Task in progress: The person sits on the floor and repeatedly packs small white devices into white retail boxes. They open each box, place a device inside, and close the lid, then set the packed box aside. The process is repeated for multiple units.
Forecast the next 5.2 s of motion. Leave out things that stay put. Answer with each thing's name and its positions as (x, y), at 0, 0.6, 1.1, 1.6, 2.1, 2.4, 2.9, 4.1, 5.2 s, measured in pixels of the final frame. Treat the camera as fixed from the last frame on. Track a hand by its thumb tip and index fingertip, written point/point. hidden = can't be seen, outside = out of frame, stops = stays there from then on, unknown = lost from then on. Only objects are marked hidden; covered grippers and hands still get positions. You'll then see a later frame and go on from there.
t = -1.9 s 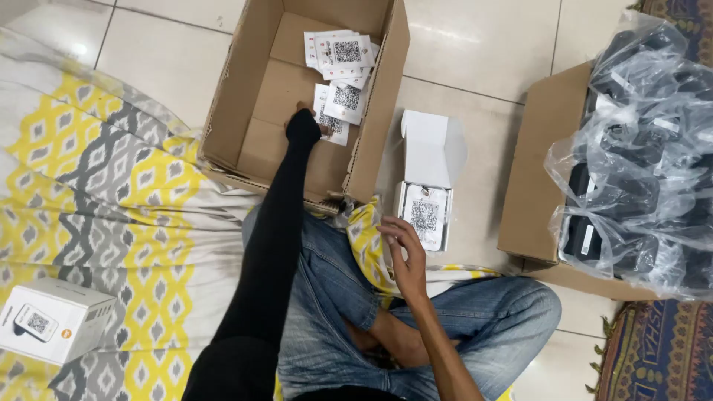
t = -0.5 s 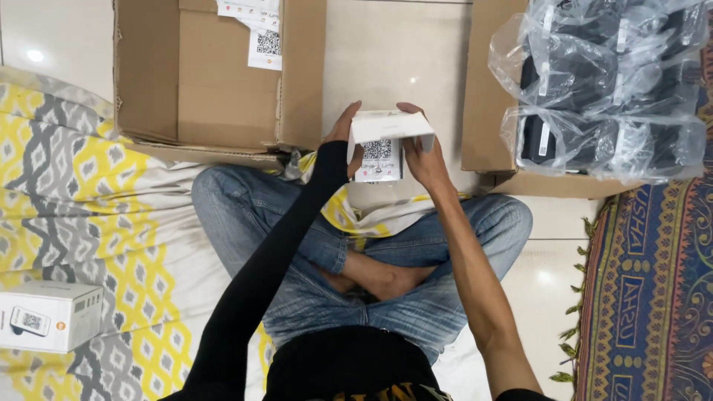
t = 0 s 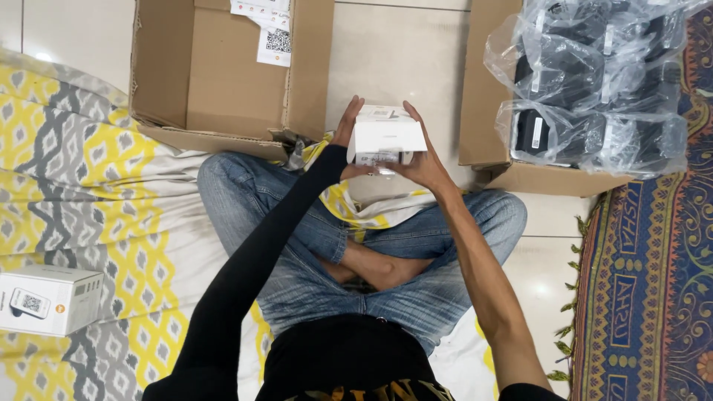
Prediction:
white retail box: (383, 143) (384, 143) (384, 145) (382, 139) (385, 133) (384, 130) (393, 104) hidden hidden
white retail box: (48, 300) (48, 300) (48, 300) (48, 300) (48, 300) (48, 300) (48, 300) (84, 312) (387, 156)
left hand: (375, 165)/(362, 102) (339, 179)/(368, 143) (367, 179)/(354, 149) (362, 175)/(347, 136) (359, 171)/(353, 130) (357, 168)/(352, 126) (374, 165)/(375, 136) (40, 304)/(40, 314) (387, 205)/(389, 160)
right hand: (381, 167)/(404, 105) (428, 162)/(397, 140) (394, 179)/(418, 143) (401, 185)/(411, 141) (398, 182)/(416, 135) (397, 176)/(416, 134) (391, 168)/(390, 143) (201, 301)/(188, 290) (414, 158)/(413, 142)

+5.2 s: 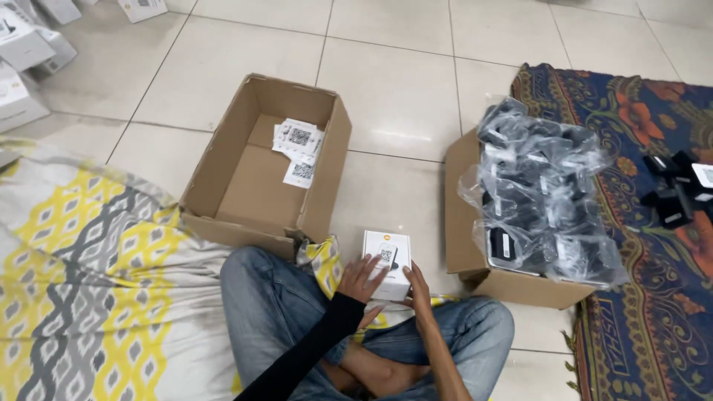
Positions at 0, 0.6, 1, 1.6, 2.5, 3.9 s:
left hand: (383, 308)/(386, 265) (367, 290)/(385, 272) (385, 280)/(383, 271) (370, 285)/(377, 269) (372, 261)/(388, 243) (370, 277)/(378, 235)
right hand: (408, 271)/(408, 260) (394, 302)/(401, 262) (383, 281)/(400, 263) (386, 280)/(402, 263) (394, 277)/(406, 258) (383, 282)/(385, 242)

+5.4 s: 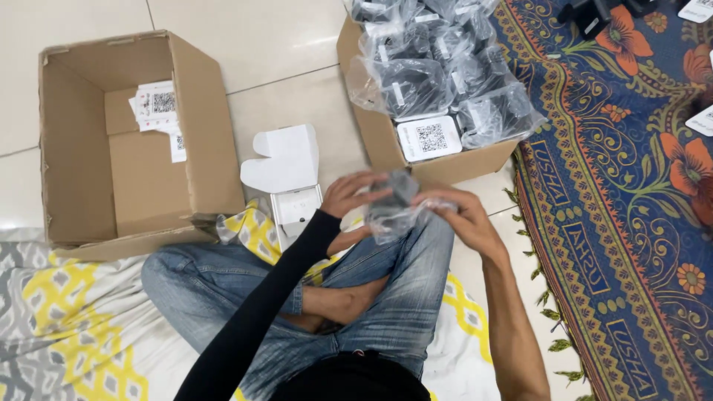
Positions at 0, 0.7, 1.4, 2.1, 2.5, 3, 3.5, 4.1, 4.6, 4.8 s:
plastic-wrapped QR device: (396, 207) (343, 339) (300, 208) (298, 201) (301, 205) (301, 205) (301, 205) hidden hidden hidden
QR code card: (178, 145) (178, 145) (178, 145) (178, 145) (178, 145) (195, 119) (165, 118) (281, 210) (284, 217) (284, 217)
left hand: (376, 228)/(386, 193) (321, 330)/(323, 315) (290, 245)/(269, 199) (288, 237)/(275, 203) (192, 134)/(194, 136) (190, 121)/(171, 123) (155, 132)/(160, 130) (282, 219)/(276, 224) (256, 187)/(249, 168) (278, 215)/(259, 179)
right hand: (433, 207)/(417, 199) (356, 306)/(344, 311) (304, 221)/(313, 191) (298, 215)/(301, 184) (214, 164)/(207, 150) (169, 152)/(166, 151) (168, 163)/(156, 149) (300, 214)/(314, 218) (290, 176)/(307, 146) (305, 195)/(295, 171)

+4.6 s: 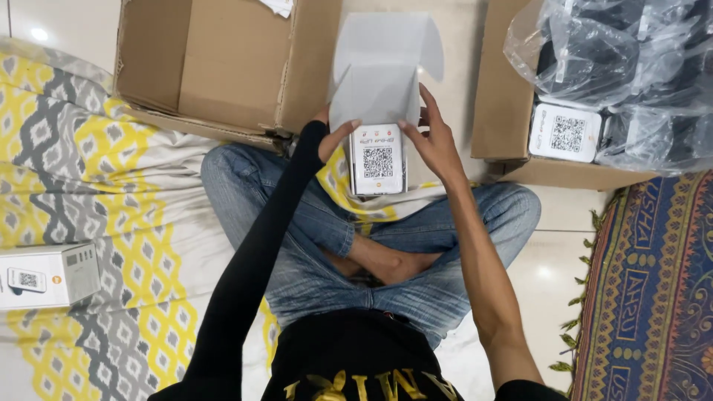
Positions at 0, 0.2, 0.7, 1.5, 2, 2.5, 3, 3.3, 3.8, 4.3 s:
white retail box: (379, 156) (387, 158) (386, 165) (381, 136) (381, 136) hidden hidden hidden hidden hidden
white retail box: (47, 276) (47, 276) (47, 276) (47, 276) (47, 276) (47, 276) (47, 276) (96, 275) (196, 294) (364, 179)
left hand: (357, 122)/(348, 96) (369, 159)/(364, 114) (379, 196)/(359, 137) (364, 191)/(354, 157) (362, 186)/(357, 177) (380, 166)/(380, 131) (85, 261)/(77, 248) (36, 280)/outside (210, 317)/(186, 307) (357, 239)/(360, 203)
right hand: (401, 122)/(424, 91) (410, 149)/(409, 118) (403, 181)/(406, 132) (422, 179)/(430, 151) (404, 194)/(409, 189) (370, 184)/(369, 155) (199, 278)/(193, 278) (196, 295)/(188, 284) (188, 319)/(169, 274) (390, 189)/(388, 171)

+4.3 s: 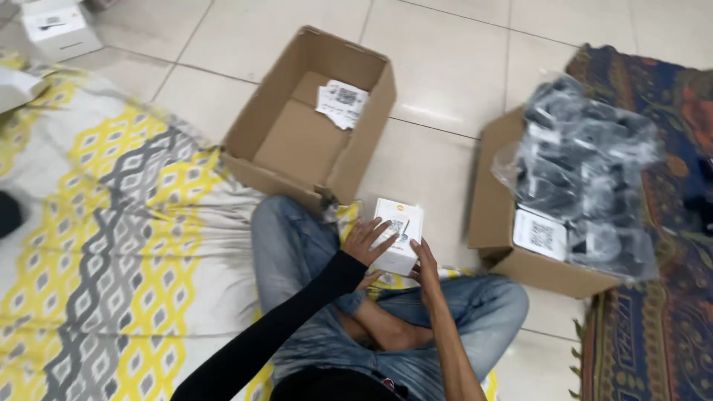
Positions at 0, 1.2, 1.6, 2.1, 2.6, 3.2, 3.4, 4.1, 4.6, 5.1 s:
white retail box: (396, 236) (415, 227) (413, 228) (411, 226) (414, 224) stops
left hand: (383, 273)/(396, 234) (423, 237)/(417, 237) (431, 219)/(424, 210) (402, 243)/(414, 225) (403, 239)/(418, 221) (408, 231)/(425, 219) (412, 230)/(424, 221) (413, 228)/(422, 222) (415, 232)/(428, 218) (416, 232)/(430, 218)
right hand: (416, 244)/(416, 237) (418, 249)/(435, 233) (414, 240)/(426, 231) (415, 241)/(435, 228) (427, 249)/(441, 229) (417, 247)/(442, 219) stops

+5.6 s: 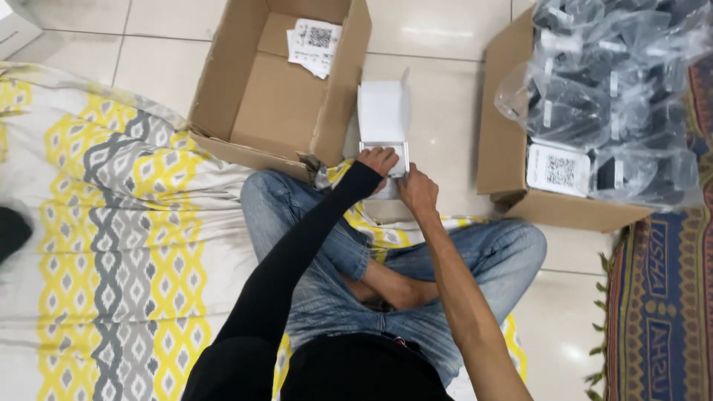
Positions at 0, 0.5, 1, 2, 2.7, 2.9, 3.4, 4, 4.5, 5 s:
plastic-wrapped QR device: (558, 170) (558, 170) (558, 170) (555, 146) (545, 177) (482, 208) (395, 161) (389, 156) stops
QR code card: (319, 38) (319, 38) (319, 38) (319, 38) (319, 38) (319, 38) (319, 38) (319, 38) (326, 27) (312, 64)
left hand: (381, 175)/(395, 158) (386, 183)/(394, 153) (376, 176)/(385, 144) (541, 175)/(552, 127) (534, 192)/(533, 140) (470, 225)/(471, 178) (378, 194)/(383, 156) (355, 98)/(353, 97) (327, 37)/outside (318, 90)/(315, 72)
right hand: (398, 179)/(409, 171) (399, 177)/(409, 177) (393, 181)/(390, 132) (579, 146)/(581, 139) (553, 188)/(570, 171) (507, 221)/(501, 183) (391, 165)/(389, 147) (372, 105)/(369, 91) (287, 123)/(291, 122) (294, 127)/(304, 130)

